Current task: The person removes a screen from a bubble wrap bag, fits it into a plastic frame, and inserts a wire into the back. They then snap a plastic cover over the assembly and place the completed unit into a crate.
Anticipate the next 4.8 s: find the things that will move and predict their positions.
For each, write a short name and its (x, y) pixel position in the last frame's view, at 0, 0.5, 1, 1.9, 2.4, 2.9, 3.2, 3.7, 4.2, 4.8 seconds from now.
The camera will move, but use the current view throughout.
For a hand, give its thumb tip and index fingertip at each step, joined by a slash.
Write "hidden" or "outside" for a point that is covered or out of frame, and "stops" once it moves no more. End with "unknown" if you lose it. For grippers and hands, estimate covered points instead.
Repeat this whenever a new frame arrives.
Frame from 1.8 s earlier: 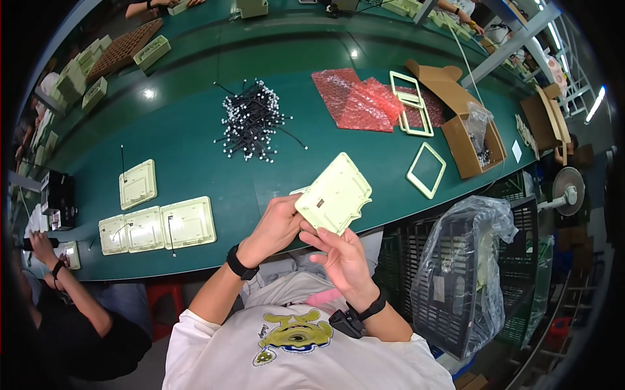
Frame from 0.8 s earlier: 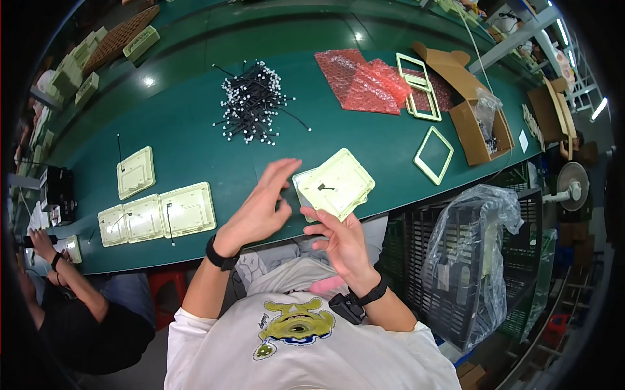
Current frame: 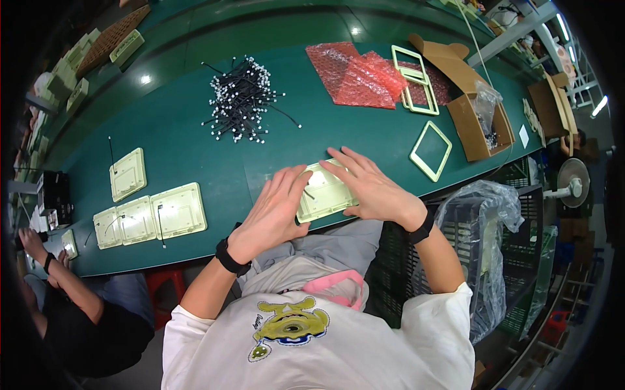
pale green plastic back cover: (325, 189) (327, 188) (315, 188) (182, 207) stops
pale green plastic frame: (431, 151) (431, 151) (431, 151) (431, 151) (425, 156) (326, 191) (290, 207) (279, 205) (274, 195) (256, 220)
pale green plastic frame: (420, 94) (420, 94) (420, 94) (420, 94) (420, 94) (418, 95) (411, 100) (415, 108) (361, 167) (326, 221)
left hand: (304, 224)/(307, 175) (304, 221)/(312, 173) (292, 221)/(293, 166) (186, 255)/(167, 238) (321, 220)/(321, 188) (296, 221)/(302, 172) (265, 241)/(269, 192) (258, 238)/(263, 188) (254, 224)/(263, 178) (262, 353)/(259, 351)
right hand: (351, 203)/(332, 159) (355, 207)/(332, 164) (342, 208)/(320, 166) (212, 222)/(195, 180) (400, 175)/(408, 167) (406, 104)/(426, 92) (405, 100)/(430, 84) (429, 109)/(441, 104) (370, 190)/(362, 184) (277, 304)/(265, 304)

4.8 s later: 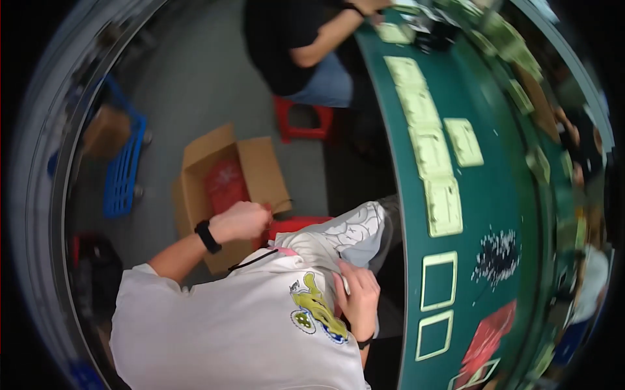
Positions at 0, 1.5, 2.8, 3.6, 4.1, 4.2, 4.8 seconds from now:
stack of pink bubble-wrapped screens: hidden (229, 238) (229, 238) (229, 240) (234, 223) (218, 221) (269, 194)
stack of pink bubble-wrapped screens: hidden hidden hidden hidden (225, 229) (208, 228) (263, 165)
left hand: (262, 231)/(263, 227) (248, 207)/(246, 209) (248, 223)/(233, 226) (249, 228)/(229, 232) (227, 220)/(225, 224) (213, 218)/(212, 220) (255, 184)/(276, 165)
right hand: (346, 278)/(349, 268) (311, 215)/(318, 216) (319, 204)/(328, 212) (317, 203)/(328, 214) (321, 202)/(328, 215) (315, 203)/(323, 213) (259, 206)/(299, 162)

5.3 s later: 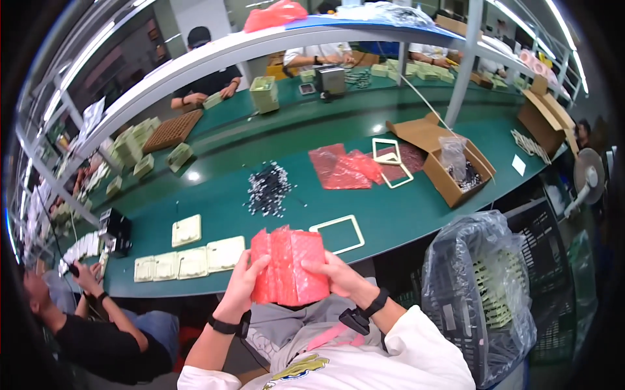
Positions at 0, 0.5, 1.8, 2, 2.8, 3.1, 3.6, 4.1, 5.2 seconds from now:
stack of pink bubble-wrapped screens: (307, 266) (352, 158) (340, 155) stops
stack of pink bubble-wrapped screens: (271, 266) (292, 210) (311, 241) (308, 246) (281, 252) (270, 257) (266, 251) (267, 248) (300, 210)
left hand: (265, 258)/(265, 249) (276, 205)/(282, 199) (305, 254)/(297, 226) (298, 248)/(292, 230) (292, 243)/(284, 232) (284, 252)/(277, 235) (277, 243)/(276, 230) (273, 240)/(264, 225) (276, 194)/(302, 195)
right hand: (303, 265)/(293, 250) (350, 151)/(349, 152) (329, 240)/(336, 215) (330, 242)/(332, 237) (302, 259)/(301, 245) (302, 259)/(295, 249) (299, 259)/(296, 253) (287, 262)/(288, 253) (340, 231)/(333, 225)

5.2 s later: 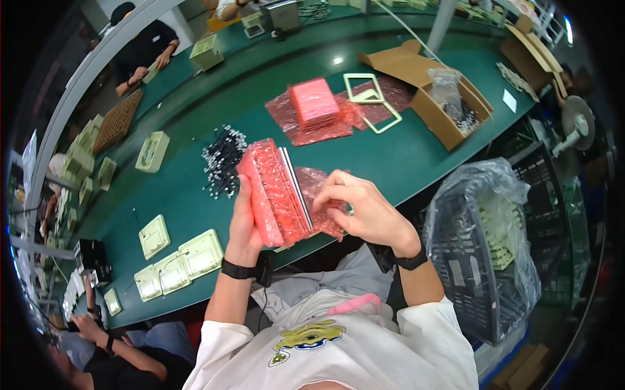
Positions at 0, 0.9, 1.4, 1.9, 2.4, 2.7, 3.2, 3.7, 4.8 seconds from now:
stack of pink bubble-wrapped screens: (276, 193) (268, 120) (275, 116) (290, 105) (289, 114) (303, 111) (298, 114) (291, 110) (291, 110)
white screen panel: (296, 187) (281, 101) (282, 100) (295, 95) (275, 112) (282, 111) (263, 110) (275, 199) (317, 200)
white screen panel: (291, 189) (277, 103) (279, 102) (292, 97) (273, 113) (280, 112) (261, 111) (272, 200) (287, 258)
left hand: (240, 178)/(275, 169) (242, 111)/(263, 101) (253, 104)/(274, 93) (256, 87)/(286, 82) (272, 96)/(282, 98) (289, 98)/(282, 107) (263, 98)/(252, 104) (274, 192)/(259, 160) (290, 273)/(285, 227)
right hand: (333, 212)/(324, 206) (303, 120)/(308, 119) (306, 106)/(312, 105) (295, 85)/(293, 79) (290, 58)/(288, 52) (310, 64)/(308, 57) (352, 84)/(357, 77) (283, 224)/(284, 173) (350, 214)/(316, 188)

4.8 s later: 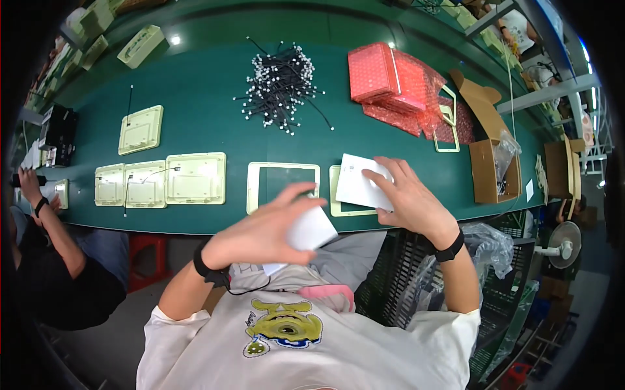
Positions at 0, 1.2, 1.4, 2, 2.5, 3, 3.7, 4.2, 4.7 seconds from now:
pale green plastic frame: (342, 195) (342, 195) (342, 195) (342, 195) (342, 195) (342, 195) (342, 195) (342, 195) (357, 188)
white screen panel: (308, 232) (328, 245) (331, 241) (301, 204) (300, 189) (290, 188) (287, 190) stops
left hand: (306, 250)/(320, 195) (323, 263)/(330, 220) (329, 264)/(332, 216) (302, 235)/(301, 149) (258, 229)/(242, 163) (260, 219)/(264, 178) (261, 219)/(265, 192) (266, 218)/(268, 192) (337, 219)/(348, 191)
right hand: (385, 211)/(369, 169) (383, 210)/(358, 183) (380, 208)/(359, 180) (319, 222)/(315, 162) (318, 190)/(320, 162) (308, 189)/(317, 163) (312, 209)/(310, 177) (360, 194)/(360, 170) (378, 217)/(384, 196)

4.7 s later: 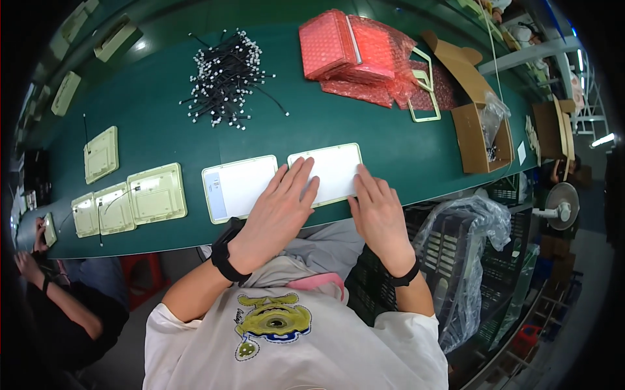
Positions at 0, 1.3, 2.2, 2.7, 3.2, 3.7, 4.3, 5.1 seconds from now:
white screen panel: (328, 174) (318, 182) stops
black wire with white connectors: hidden hidden (332, 135) (328, 145) (322, 158) (326, 163) (316, 170) (302, 173)
black wire with white connectors: hidden hidden (182, 105) (204, 146) (218, 143) (186, 141) (187, 155) (201, 158)
left hand: (308, 212)/(314, 180) (213, 129)/(212, 120) (166, 105)/(164, 100) (183, 153)/(185, 146) (193, 163)/(194, 158) (197, 170)/(196, 168) (209, 178)/(210, 177) (211, 183)/(211, 180)
right hand: (354, 203)/(357, 179) (253, 135)/(257, 132) (299, 155)/(295, 150) (303, 163)/(304, 158) (308, 168)/(307, 161) (311, 168)/(310, 163) (308, 168)/(301, 163) (314, 170)/(296, 164)

